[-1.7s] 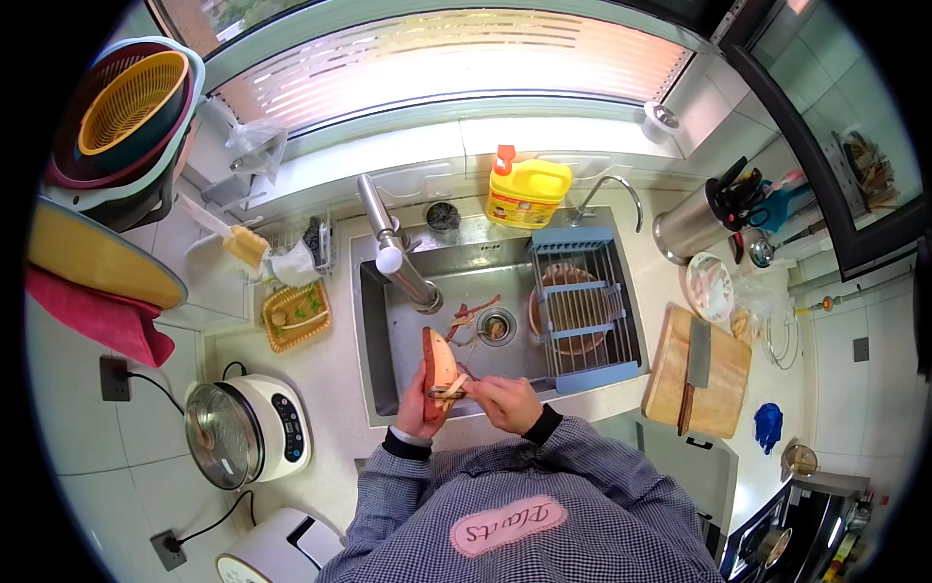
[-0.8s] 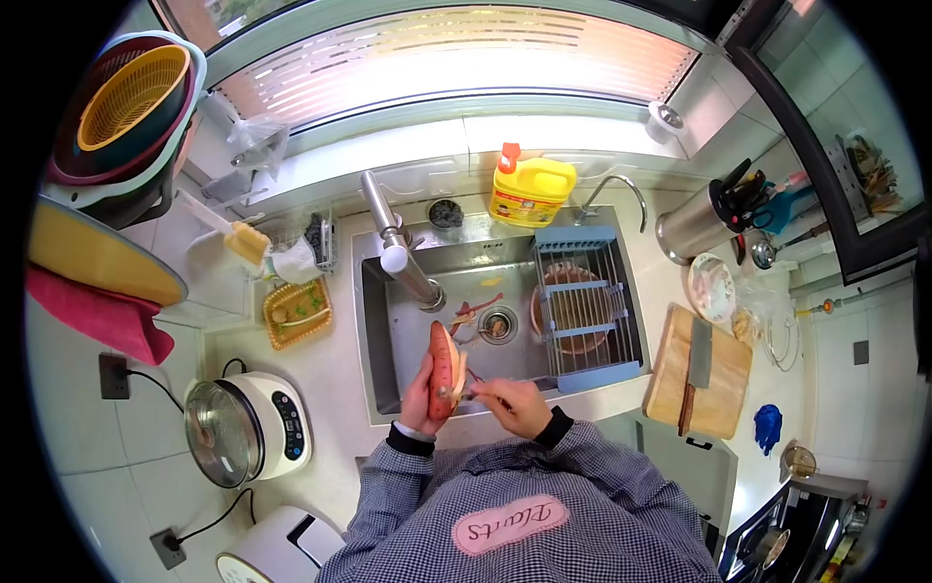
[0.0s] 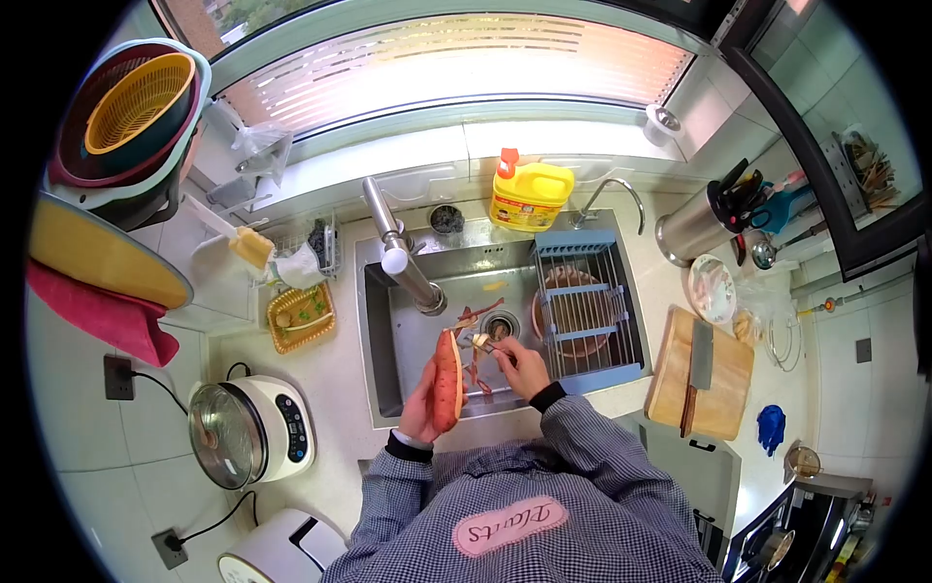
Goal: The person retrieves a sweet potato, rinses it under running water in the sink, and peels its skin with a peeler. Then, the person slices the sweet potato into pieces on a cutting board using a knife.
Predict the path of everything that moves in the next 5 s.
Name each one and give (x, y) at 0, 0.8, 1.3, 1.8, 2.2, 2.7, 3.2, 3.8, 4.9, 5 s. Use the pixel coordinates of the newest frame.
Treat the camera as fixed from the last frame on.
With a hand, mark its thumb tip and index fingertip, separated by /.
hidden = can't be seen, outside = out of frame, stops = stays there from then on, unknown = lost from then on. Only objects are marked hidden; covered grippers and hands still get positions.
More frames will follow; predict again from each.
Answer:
sweet potato: (447, 379) (451, 391) (421, 385) (448, 378) (457, 399) (450, 377) (445, 392) (444, 375) stops
metal peeler: (484, 344) (476, 335) (488, 360) (454, 403) (491, 342) (456, 402) (472, 336) (458, 398) stops
left hand: (427, 366)/(454, 362) (434, 375)/(460, 377) (404, 375)/(427, 374) (429, 371)/(456, 373) (440, 382)/(468, 382) (427, 371)/(446, 361) (424, 380)/(452, 382) (423, 366)/(448, 366) (422, 366)/(435, 352) (422, 367)/(436, 353)
right hand: (497, 356)/(498, 351) (491, 349)/(493, 341) (494, 366)/(487, 372) (476, 405)/(469, 396) (498, 348)/(500, 346) (476, 408)/(474, 399) (484, 346)/(488, 342) (483, 401)/(480, 391) stops

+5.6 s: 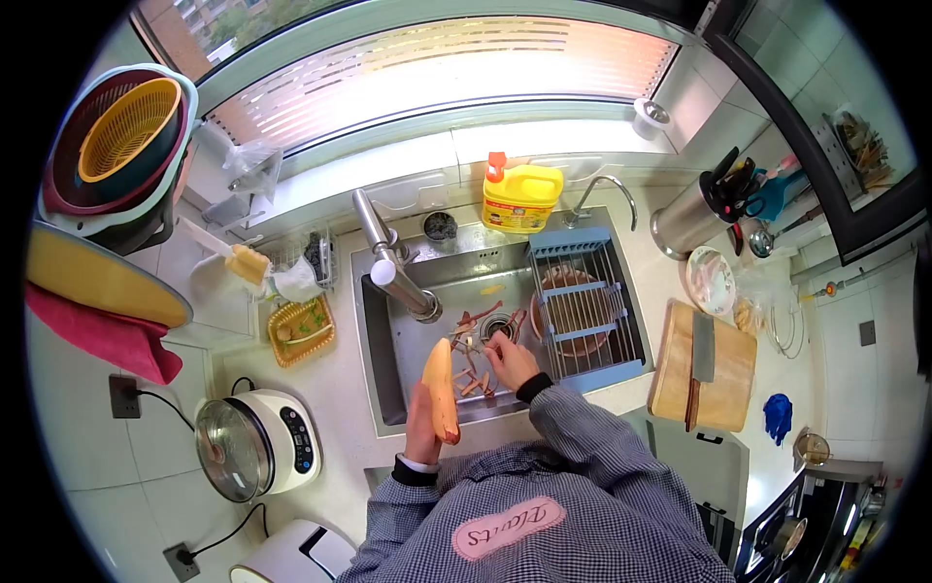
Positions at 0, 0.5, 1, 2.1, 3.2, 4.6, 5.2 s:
metal peeler: (475, 345) (469, 358) (470, 362) (467, 348) (468, 410) (458, 359) (453, 374)
left hand: (429, 389)/(439, 375) (452, 394)/(438, 370) (452, 394)/(439, 373) (426, 365)/(454, 359) (413, 365)/(427, 345) (422, 372)/(446, 367) (461, 414)/(445, 371)
right hand: (489, 349)/(492, 343) (493, 366)/(496, 360) (495, 370)/(496, 365) (474, 365)/(472, 346) (492, 413)/(484, 402) (480, 371)/(474, 362) (478, 381)/(470, 370)

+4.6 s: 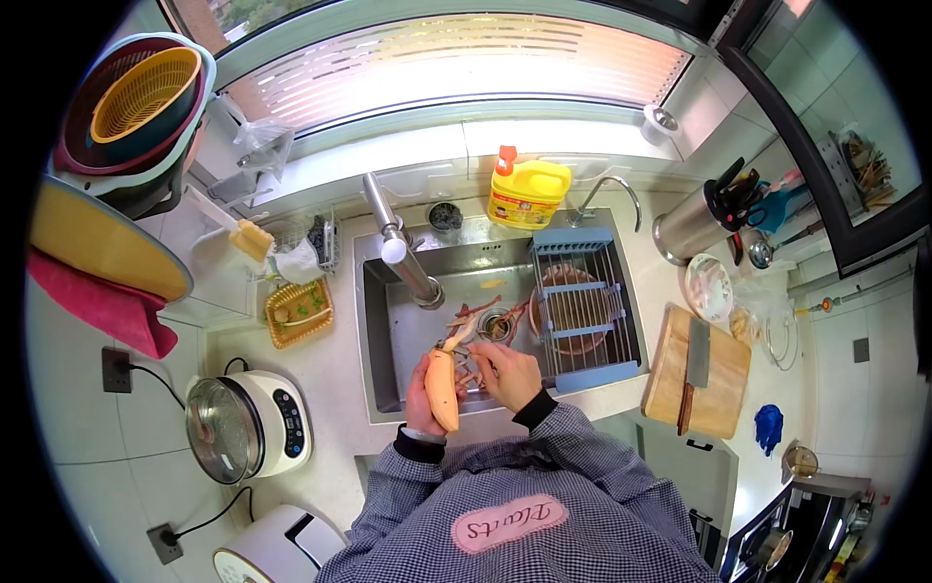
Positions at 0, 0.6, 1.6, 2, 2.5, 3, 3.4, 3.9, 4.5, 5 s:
sweet potato: (441, 389) (441, 386) (434, 369) (438, 371) (423, 377) (435, 380) (438, 384) (438, 386) (432, 385) (446, 391)
metal peeler: (459, 347) (453, 361) (461, 347) (453, 352) (462, 338) (472, 331) (469, 337) (467, 340) (471, 339) (459, 354)
left hand: (422, 358)/(446, 354) (459, 402)/(444, 358) (448, 385)/(426, 359) (445, 389)/(426, 361) (436, 386)/(426, 366) (435, 373)/(434, 355) (431, 369)/(442, 363) (423, 367)/(444, 367) (418, 367)/(445, 361) (431, 369)/(457, 373)

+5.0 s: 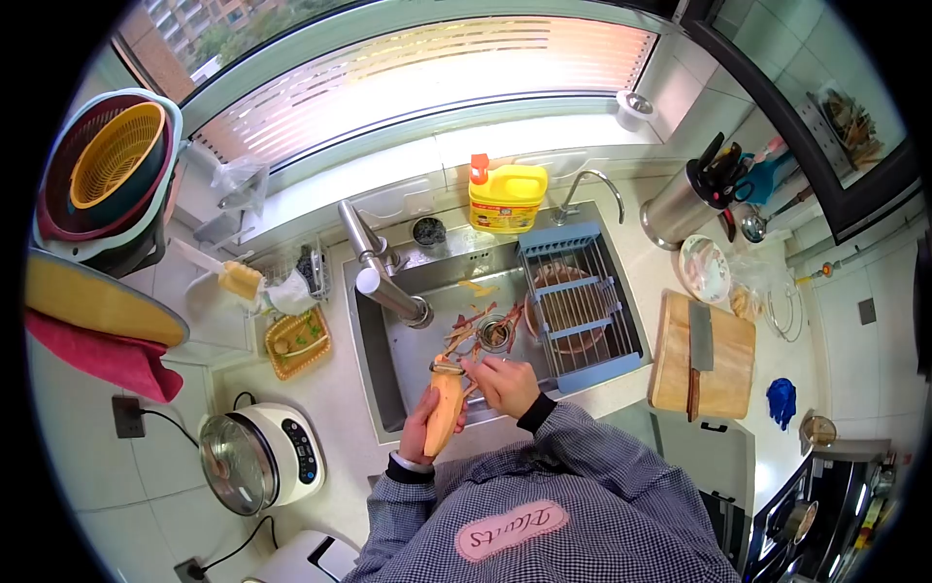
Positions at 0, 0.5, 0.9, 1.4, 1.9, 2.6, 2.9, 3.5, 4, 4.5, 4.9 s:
sweet potato: (444, 407) (432, 406) (434, 409) (435, 386) (452, 400) (445, 381) (440, 374) (425, 391) (438, 399) (434, 394) (428, 388)
metal peeler: (453, 369) (459, 368) (460, 352) (462, 359) (467, 370) (460, 376) (449, 384) (462, 358) (463, 345) (439, 389) (493, 368)
left hand: (427, 387)/(453, 388) (416, 390)/(445, 389) (419, 395)/(447, 392) (447, 401)/(429, 371) (465, 408)/(438, 373) (459, 398)/(436, 373) (449, 396)/(428, 370) (417, 392)/(428, 388) (411, 393)/(447, 395) (409, 387)/(444, 387) (421, 386)/(431, 385)
right hand: (476, 380)/(466, 364) (476, 367)/(469, 358) (475, 363)/(469, 352) (483, 368)/(478, 357) (479, 366)/(471, 372) (487, 379)/(483, 363) (474, 391)/(468, 380) (482, 369)/(481, 362) (484, 354)/(484, 348) (465, 393)/(457, 382) (499, 374)/(502, 366)

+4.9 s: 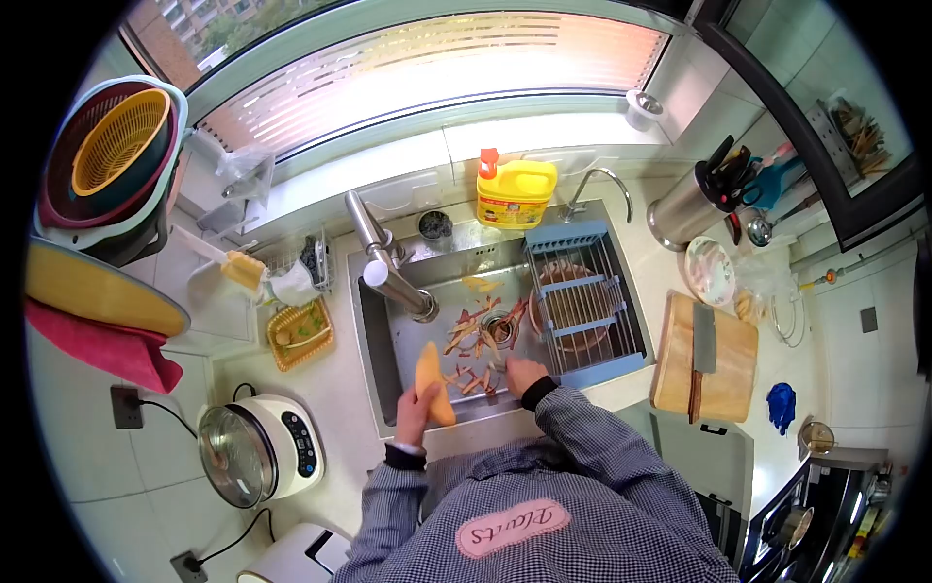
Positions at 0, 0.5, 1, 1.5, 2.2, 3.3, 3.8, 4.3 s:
sweet potato: (431, 383) (436, 289) (434, 330) (441, 323) (454, 320) (436, 329) (476, 358) (556, 342)
metal peeler: (497, 364) (482, 340) (486, 337) (490, 340) (494, 327) (501, 363) (584, 375) (861, 324)
left hand: (425, 381)/(435, 380) (432, 305)/(425, 281) (427, 322)/(442, 323) (436, 316)/(449, 320) (445, 300)/(464, 312) (442, 341)/(439, 317) (480, 373)/(474, 347) (546, 357)/(558, 332)
right hand: (503, 370)/(506, 362) (490, 357)/(484, 344) (478, 347)/(479, 349) (492, 350)/(491, 350) (497, 329)/(485, 330) (518, 372)/(517, 370) (594, 392)/(587, 384) (848, 327)/(850, 318)

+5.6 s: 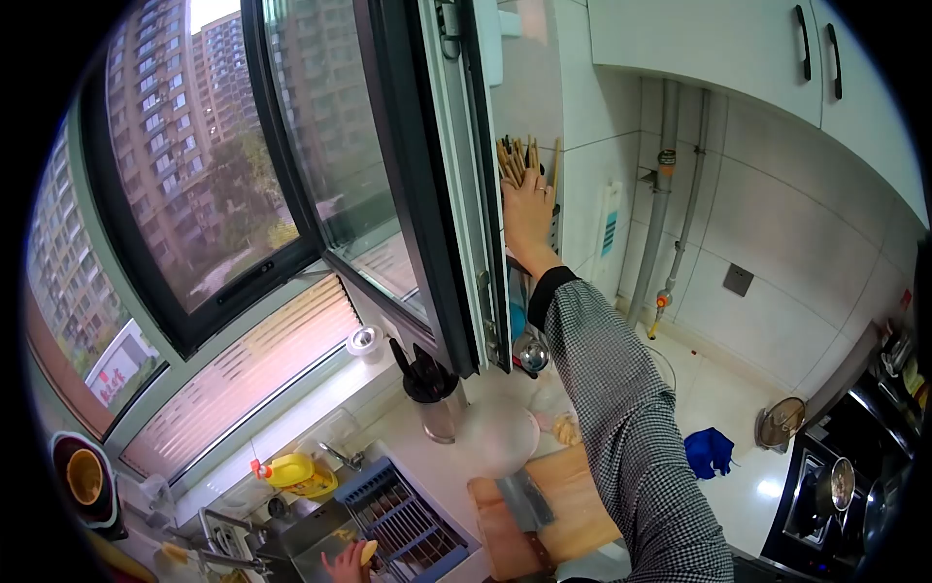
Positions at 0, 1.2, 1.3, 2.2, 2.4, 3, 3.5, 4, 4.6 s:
sweet potato: (367, 552) (525, 521) (527, 521) (524, 522) (527, 521) (522, 526) (522, 526) (536, 517) (542, 513)
cleaver with wooden handle: (527, 510) (570, 500) (567, 504) (562, 504) (580, 499) (583, 500) (568, 502) stops
left hand: (369, 565)/(360, 543) (526, 534)/(531, 512) (529, 532)/(532, 511) (529, 531)/(532, 510) (539, 525)/(538, 503) (480, 528)/(478, 524) (422, 556)/(421, 546) (535, 535)/(522, 514) (544, 529)/(525, 509)
right hand: (501, 196)/(509, 183) (586, 524)/(583, 533) (589, 526)/(581, 540) (583, 524)/(573, 539) (601, 519)/(586, 532) (603, 519)/(590, 532) (594, 520)/(584, 535) (595, 525)/(588, 542) (596, 527)/(601, 539)

